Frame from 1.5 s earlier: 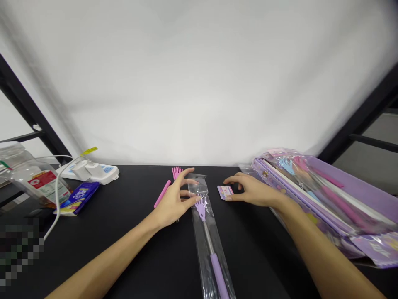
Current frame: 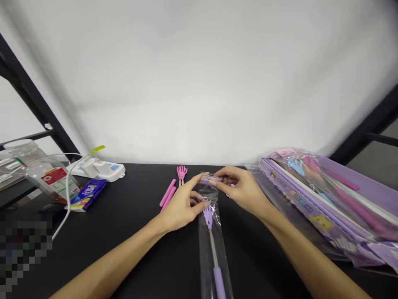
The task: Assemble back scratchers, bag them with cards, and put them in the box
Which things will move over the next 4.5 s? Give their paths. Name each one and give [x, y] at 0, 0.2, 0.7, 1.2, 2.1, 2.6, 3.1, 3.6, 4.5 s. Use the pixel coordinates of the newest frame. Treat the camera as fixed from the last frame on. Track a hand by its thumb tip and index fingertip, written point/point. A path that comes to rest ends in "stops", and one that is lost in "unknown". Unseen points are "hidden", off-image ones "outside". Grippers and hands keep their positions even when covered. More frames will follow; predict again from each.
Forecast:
purple back scratcher in clear bag: [213, 247] [212, 248] [212, 248] [212, 248] [212, 246] [220, 205] [333, 173] [334, 186] hidden
small purple printed card: [210, 179] [211, 178] [213, 179] [211, 186] [209, 189] [177, 169] [288, 117] [301, 145] hidden
left hand: [210, 204]/[207, 173] [210, 205]/[206, 172] [211, 205]/[205, 169] [211, 205]/[204, 168] [208, 199]/[203, 169] [185, 171]/[183, 165] [240, 208]/[250, 202] [255, 200]/[256, 198] [173, 190]/[170, 186]
right hand: [211, 181]/[213, 181] [216, 175]/[213, 177] [218, 177]/[215, 180] [215, 184]/[210, 170] [210, 184]/[212, 176] [209, 199]/[213, 195] [310, 157]/[306, 150] [321, 179]/[315, 178] [188, 209]/[181, 203]

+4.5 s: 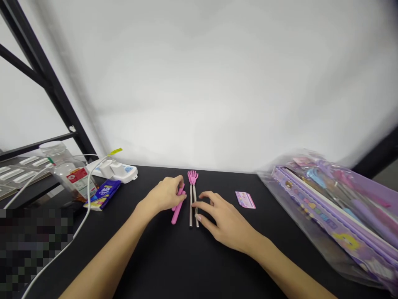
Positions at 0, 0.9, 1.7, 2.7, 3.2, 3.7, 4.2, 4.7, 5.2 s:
pink scratcher claw on telescopic metal rod: [195, 198] [238, 182] [262, 180] [248, 180] [249, 191] [229, 176] [224, 185] [233, 200] [236, 180]
pink handle grip: [178, 195] [191, 193] [203, 182] [209, 187] [217, 192] [207, 186] [204, 188] [184, 192] [163, 175]
left hand: [185, 194]/[182, 190] [198, 188]/[192, 196] [210, 184]/[212, 180] [211, 190]/[213, 187] [209, 194]/[222, 187] [212, 187]/[214, 182] [207, 190]/[211, 187] [219, 198]/[219, 193] [191, 176]/[193, 177]
right hand: [202, 215]/[194, 208] [230, 184]/[227, 189] [245, 175]/[243, 175] [247, 177]/[245, 179] [233, 185]/[235, 192] [243, 187]/[240, 180] [246, 192]/[247, 187] [229, 198]/[228, 201] [265, 181]/[270, 189]

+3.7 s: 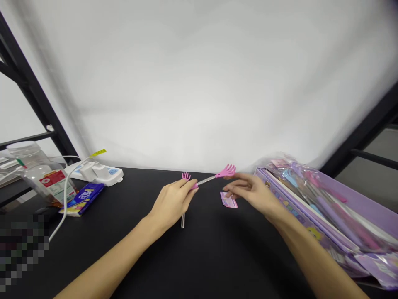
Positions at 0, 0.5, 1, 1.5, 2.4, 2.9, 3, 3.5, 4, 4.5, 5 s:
pink scratcher claw on telescopic metal rod: [213, 178] [209, 186] [216, 201] [219, 182] [217, 185] [209, 177] [209, 178] [212, 183] [214, 198] [216, 193] [201, 187]
pink handle grip: [192, 188] [189, 190] [169, 195] [148, 178] [138, 172] [112, 167] [112, 167] [127, 176] [140, 184] [153, 191] [111, 177]
left hand: [196, 189]/[198, 184] [192, 192]/[196, 189] [203, 200]/[203, 195] [176, 179]/[179, 179] [183, 180]/[185, 176] [174, 175]/[174, 173] [176, 176]/[178, 174] [182, 184]/[180, 179] [201, 198]/[206, 196] [199, 192]/[204, 184] [188, 184]/[189, 183]
right hand: [225, 188]/[223, 182] [229, 193]/[230, 188] [212, 199]/[211, 202] [245, 182]/[250, 190] [228, 185]/[235, 194] [252, 180]/[255, 187] [248, 181]/[253, 189] [242, 187]/[246, 190] [212, 202]/[221, 207] [220, 193]/[236, 201] [228, 191]/[246, 200]

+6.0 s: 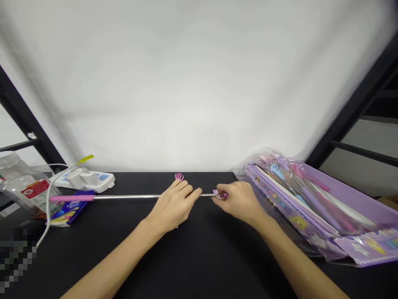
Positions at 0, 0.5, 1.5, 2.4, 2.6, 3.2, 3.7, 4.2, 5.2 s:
pink scratcher claw on telescopic metal rod: [163, 196] [199, 194] [216, 196] [194, 180] [189, 184] [189, 181] [195, 187] [197, 189] [214, 195]
pink handle grip: [72, 198] [123, 196] [193, 196] [99, 171] [87, 180] [84, 174] [111, 186] [110, 194] [163, 197]
left hand: [192, 192]/[199, 189] [188, 195]/[188, 194] [189, 197]/[191, 193] [161, 176]/[162, 177] [174, 181]/[176, 180] [166, 179]/[168, 179] [186, 188]/[186, 186] [194, 191]/[198, 186] [193, 195]/[194, 191]
right hand: [218, 193]/[225, 199] [223, 194]/[230, 200] [212, 197]/[226, 204] [238, 185]/[247, 193] [231, 184]/[243, 193] [236, 183]/[248, 190] [228, 185]/[237, 193] [230, 185]/[238, 193] [217, 194]/[221, 197]

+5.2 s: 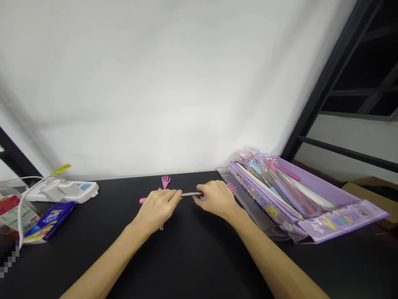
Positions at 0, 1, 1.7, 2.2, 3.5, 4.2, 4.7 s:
pink scratcher claw on telescopic metal rod: [198, 194] [203, 184] [203, 180] [205, 175] [193, 202] [191, 185] [192, 184]
pink handle grip: [147, 200] [178, 188] [182, 189] [177, 195] [166, 203] [167, 195] [169, 195]
clear plastic sleeve bag: hidden hidden [248, 204] [222, 185] [222, 176] [223, 173] [218, 174]
left hand: [177, 196]/[178, 191] [179, 192]/[180, 183] [181, 193]/[186, 183] [185, 195]/[189, 189] [174, 202]/[173, 205] [172, 194]/[172, 194] [174, 195]/[173, 194]
right hand: [202, 193]/[206, 195] [208, 184]/[212, 189] [233, 185]/[236, 184] [219, 175]/[218, 177] [216, 167]/[225, 158] [219, 166]/[227, 161] [208, 174]/[207, 164]

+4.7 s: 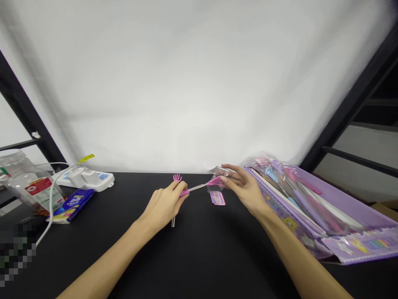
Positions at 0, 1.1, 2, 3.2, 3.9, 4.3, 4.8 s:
pink scratcher claw on telescopic metal rod: [205, 184] [209, 177] [226, 173] [201, 177] [194, 235] [194, 236] [194, 242]
pink handle grip: [182, 194] [186, 196] [201, 195] [203, 222] [200, 281] [198, 283] [197, 289]
clear plastic sleeve bag: [233, 178] [208, 178] [212, 184] [203, 206] [196, 246] [196, 247] [196, 250]
left hand: [186, 193]/[185, 193] [195, 194]/[193, 181] [199, 202]/[195, 207] [202, 209]/[193, 189] [197, 203]/[191, 181] [199, 205]/[197, 196] [200, 210]/[200, 186]
right hand: [224, 177]/[222, 166] [203, 193]/[199, 186] [212, 180]/[213, 176] [201, 202]/[194, 189] [212, 203]/[213, 189] [213, 204]/[213, 190] [215, 205]/[219, 192]

